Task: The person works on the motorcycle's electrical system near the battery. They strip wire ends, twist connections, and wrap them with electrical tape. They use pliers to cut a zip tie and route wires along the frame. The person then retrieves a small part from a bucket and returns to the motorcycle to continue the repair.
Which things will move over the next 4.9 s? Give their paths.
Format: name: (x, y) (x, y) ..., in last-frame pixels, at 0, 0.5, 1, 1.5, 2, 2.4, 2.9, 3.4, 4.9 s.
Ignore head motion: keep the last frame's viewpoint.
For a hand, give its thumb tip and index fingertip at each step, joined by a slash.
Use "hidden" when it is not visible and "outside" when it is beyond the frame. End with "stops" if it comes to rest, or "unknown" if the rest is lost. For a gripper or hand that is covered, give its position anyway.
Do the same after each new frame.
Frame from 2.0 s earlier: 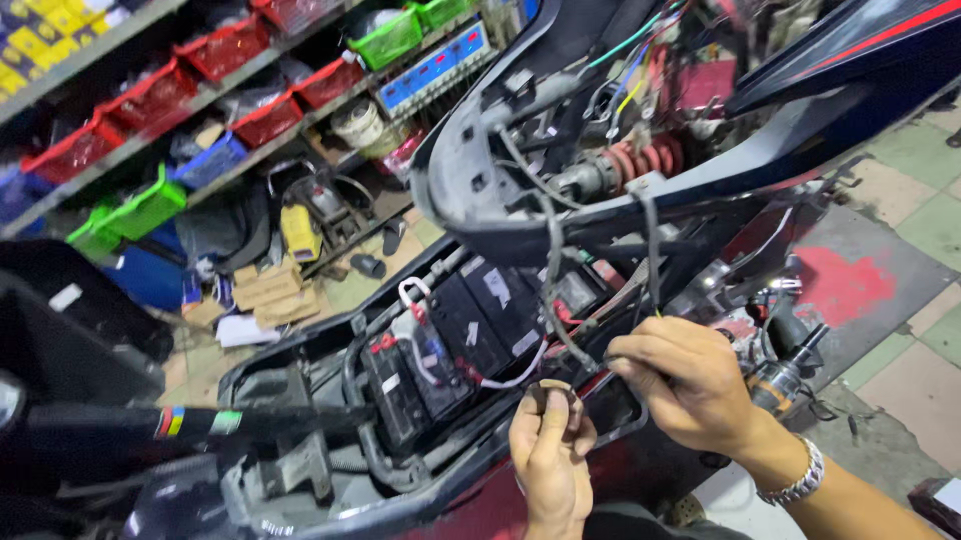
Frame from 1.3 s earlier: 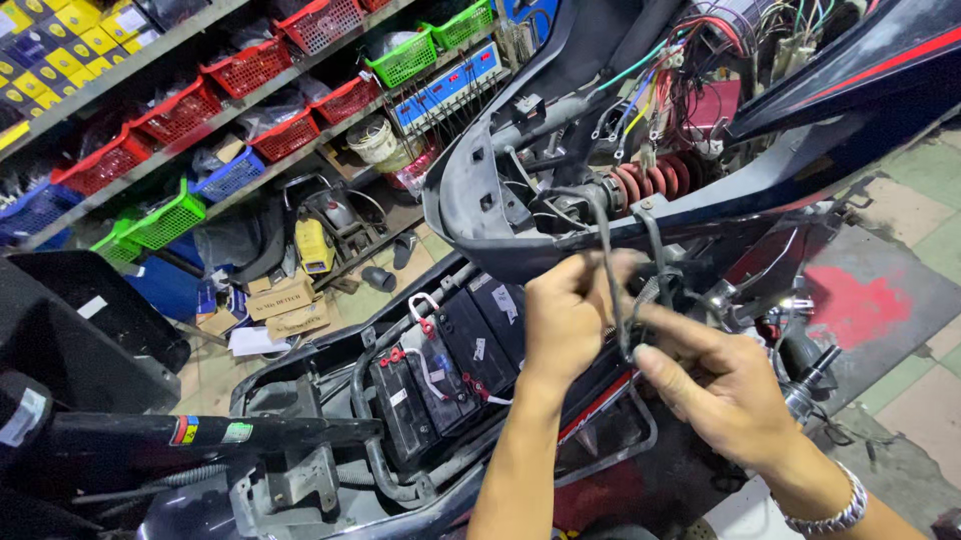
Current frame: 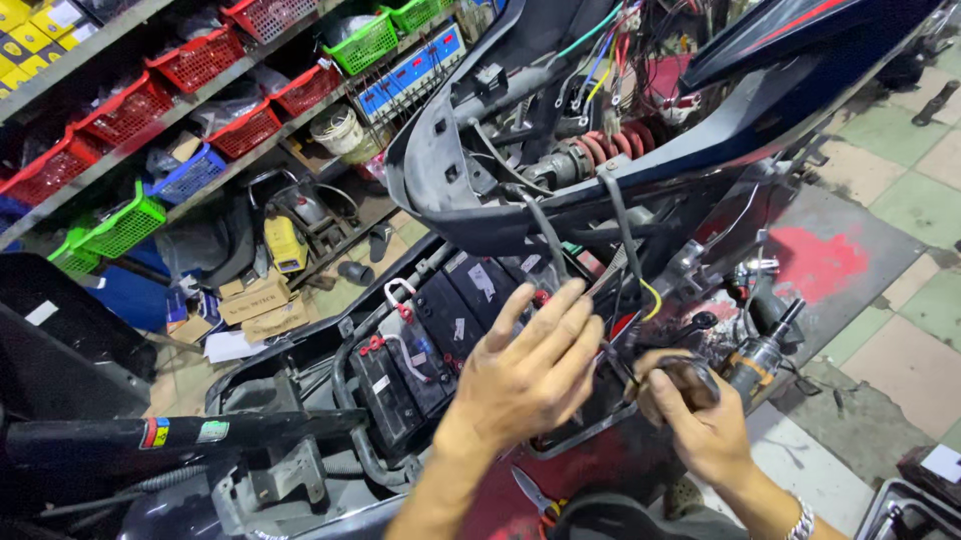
black electrical tape roll: (683, 386) (619, 316) hidden hidden hidden hidden hidden hidden hidden
long grey sheathed cable: (553, 247) (548, 250) (552, 250) (555, 254) (550, 257) (543, 253) (539, 244) (531, 250) (549, 255)
grey cable with yellow wire: (628, 240) (652, 241) (654, 241) (653, 246) (628, 256) (630, 251) (640, 240) (631, 244) (645, 228)
left hand: (586, 357)/(591, 320) (587, 377)/(589, 352) (607, 366)/(624, 339) (599, 350)/(607, 325) (606, 375)/(591, 369) (603, 373)/(581, 369) (600, 306)/(584, 331) (615, 376)/(621, 358) (516, 516)/(512, 533)
right hand: (654, 379)/(638, 372) (606, 328)/(597, 312) (713, 357)/(725, 327) (640, 411)/(644, 390) (659, 384)/(660, 382) (683, 372)/(716, 280) (646, 354)/(634, 325) (648, 358)/(621, 330) (633, 336)/(626, 310)

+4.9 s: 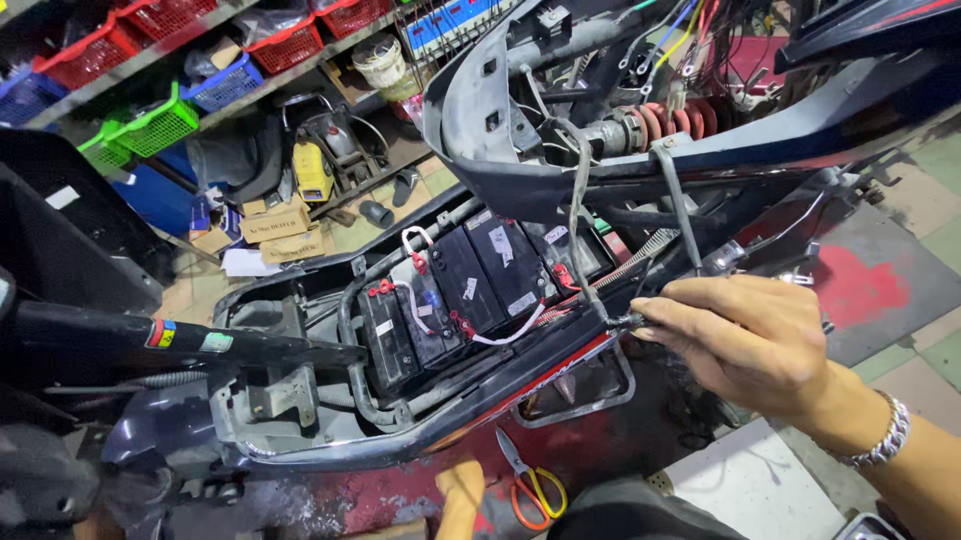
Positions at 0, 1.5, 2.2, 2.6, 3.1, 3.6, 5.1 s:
long grey sheathed cable: (575, 233) (602, 213) (589, 217) (588, 223) (592, 222) (580, 251) (588, 231)
grey cable with yellow wire: (683, 222) (663, 229) (646, 221) (657, 228) (664, 223) (656, 236) (663, 234)
left hand: (489, 477)/(483, 491) (593, 283)/(560, 293) (609, 324)/(595, 313) (597, 318)/(596, 308) (617, 320)/(607, 315) (611, 373)/(596, 369) (598, 312)/(590, 300)
right hand: (645, 331)/(644, 303) (628, 345)/(635, 323) (627, 317)/(616, 317) (620, 331)/(623, 309) (639, 329)/(632, 308) (628, 352)/(612, 324) (645, 398)/(670, 400)

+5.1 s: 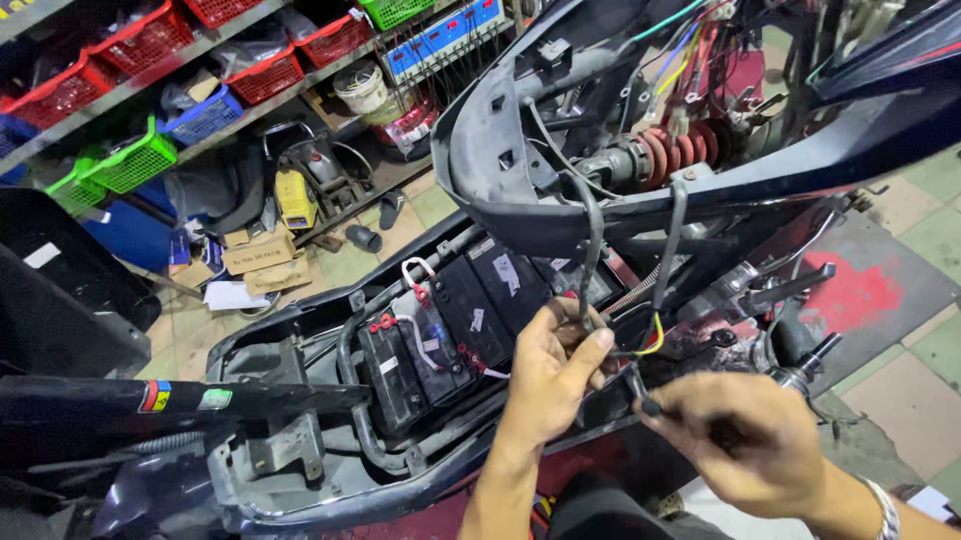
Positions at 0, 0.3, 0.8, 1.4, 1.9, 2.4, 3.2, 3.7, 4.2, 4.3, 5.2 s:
black electrical tape roll: (724, 432) hidden hidden hidden (566, 394) (511, 316) (533, 316) hidden hidden hidden hidden
long grey sheathed cable: (592, 255) (588, 265) (603, 259) (605, 248) (583, 262) (580, 248) (556, 235) (591, 253) (593, 255) (605, 248) (625, 234)
grey cable with yellow wire: (668, 255) (668, 259) (682, 248) (657, 245) (658, 246) (657, 236) (662, 245) (668, 249) (667, 246) (669, 242) (662, 249)
left hand: (608, 337)/(597, 324) (608, 350)/(618, 336) (603, 341)/(615, 328) (635, 380)/(611, 324) (579, 371)/(596, 393) (502, 293)/(524, 310) (570, 304)/(561, 311) (598, 338)/(592, 332) (616, 369)/(601, 336) (605, 366)/(600, 337) (617, 339)/(591, 314)
right hand: (664, 424)/(691, 426) (648, 377)/(651, 340) (679, 361)/(646, 331) (648, 347)/(614, 316) (634, 348)/(605, 322) (608, 349)/(610, 332) (612, 385)/(602, 369) (629, 415)/(621, 390) (652, 368)/(622, 337) (656, 367)/(629, 338) (626, 345)/(618, 314)

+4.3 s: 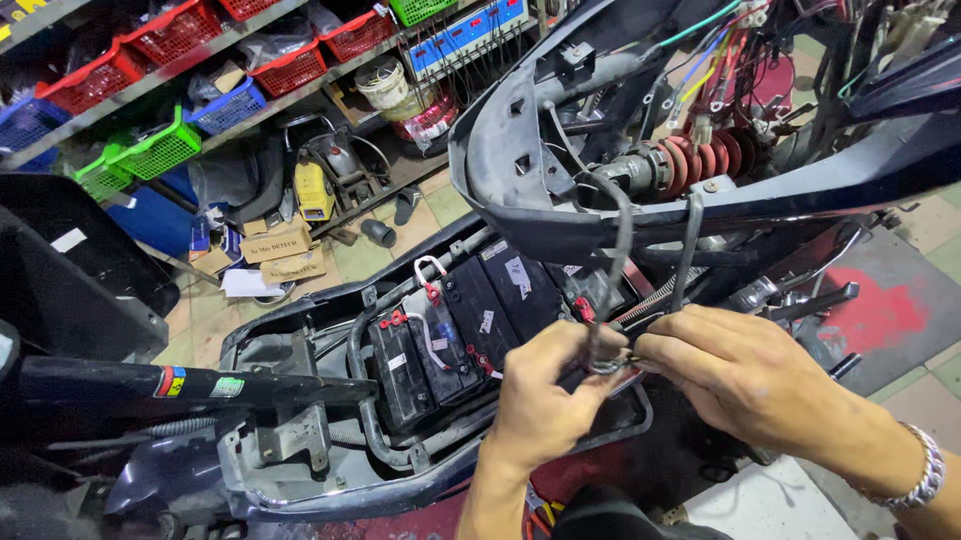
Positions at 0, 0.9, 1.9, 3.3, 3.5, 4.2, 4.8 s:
black electrical tape roll: hidden hidden (570, 391) hidden hidden hidden (557, 373)
long grey sheathed cable: (620, 255) (641, 242) (615, 253) (630, 242) (631, 254) (615, 270) (611, 277)
grey cable with yellow wire: (686, 252) (678, 258) (683, 262) (661, 260) (669, 265) stops
left hand: (615, 375)/(611, 345) (628, 348)/(603, 322) (583, 394)/(580, 353) (611, 320)/(608, 289) (606, 355)/(588, 315) (574, 495)/(591, 468) (617, 398)/(606, 366)
right hand: (667, 378)/(640, 348) (638, 354)/(631, 322) (643, 371)/(617, 349) (630, 355)/(623, 341) (632, 370)/(626, 342) (624, 380)/(619, 355) (640, 394)/(633, 368)

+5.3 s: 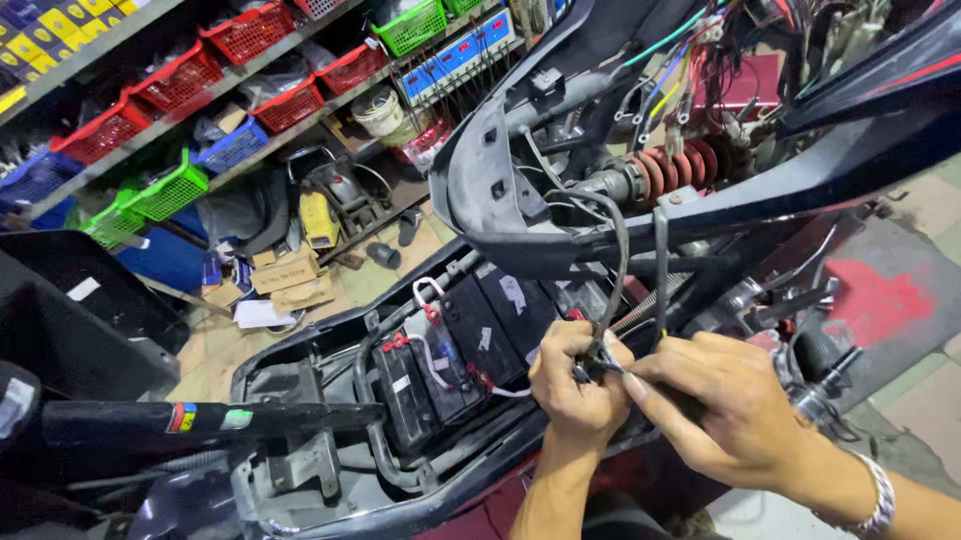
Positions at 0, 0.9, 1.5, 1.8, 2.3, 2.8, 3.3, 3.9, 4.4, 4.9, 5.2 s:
long grey sheathed cable: (620, 270) (639, 266) (622, 266) (605, 259) (617, 275) (612, 299) (615, 276) (610, 229) (585, 233) (596, 244) (592, 248)
grey cable with yellow wire: (661, 270) (650, 260) (667, 263) (673, 265) (676, 271) (676, 277) (680, 277) (674, 255) (662, 251) stops
left hand: (619, 329)/(593, 345) (617, 370)/(613, 316) (626, 342)/(618, 335) (611, 333)/(620, 332) (611, 373)/(593, 383) (563, 452)/(580, 460) (638, 422)/(644, 379) (645, 392)/(637, 365) (617, 315)/(610, 298) (624, 354)/(641, 318) (568, 330)/(565, 304)
right hand: (636, 392)/(639, 381) (627, 378)/(622, 384) (629, 358)/(619, 355) (644, 434)/(648, 389) (630, 421)/(614, 396) (642, 404)/(637, 383) (672, 392)/(663, 373) (700, 373)/(680, 350) (637, 338)/(643, 322) (637, 353)/(647, 331) (628, 342)/(629, 328)

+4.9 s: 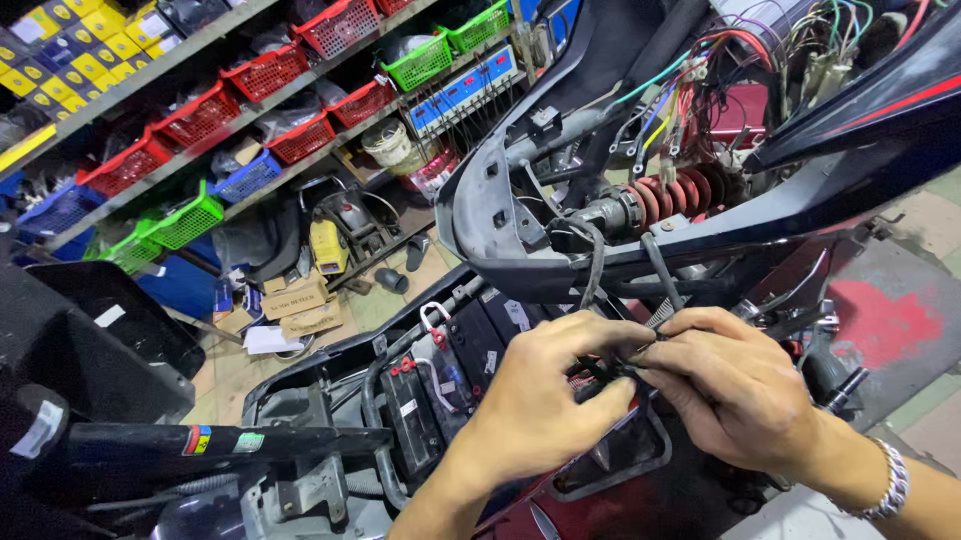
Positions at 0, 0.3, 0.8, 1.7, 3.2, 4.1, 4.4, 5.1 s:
black electrical tape roll: (595, 375) hidden hidden (591, 382) hidden (580, 484) (588, 509) (583, 405)
long grey sheathed cable: (595, 267) (591, 271) (578, 296) (598, 277) (592, 318) (587, 323) (593, 334) (642, 286)
grey cable with yellow wire: (662, 273) (656, 272) (656, 274) (667, 272) (650, 283) (651, 291) (660, 290) (683, 282)
left hand: (624, 375)/(639, 339) (569, 351)/(566, 325) (472, 470)/(411, 400) (629, 399)/(618, 379) unknown
right hand: (638, 373)/(646, 351) (628, 363)/(629, 349) (602, 396)/(598, 374) (681, 393)/(660, 357) (640, 437)/(625, 414) (653, 428)/(624, 412) (673, 437)/(637, 424) (702, 376)/(700, 371)

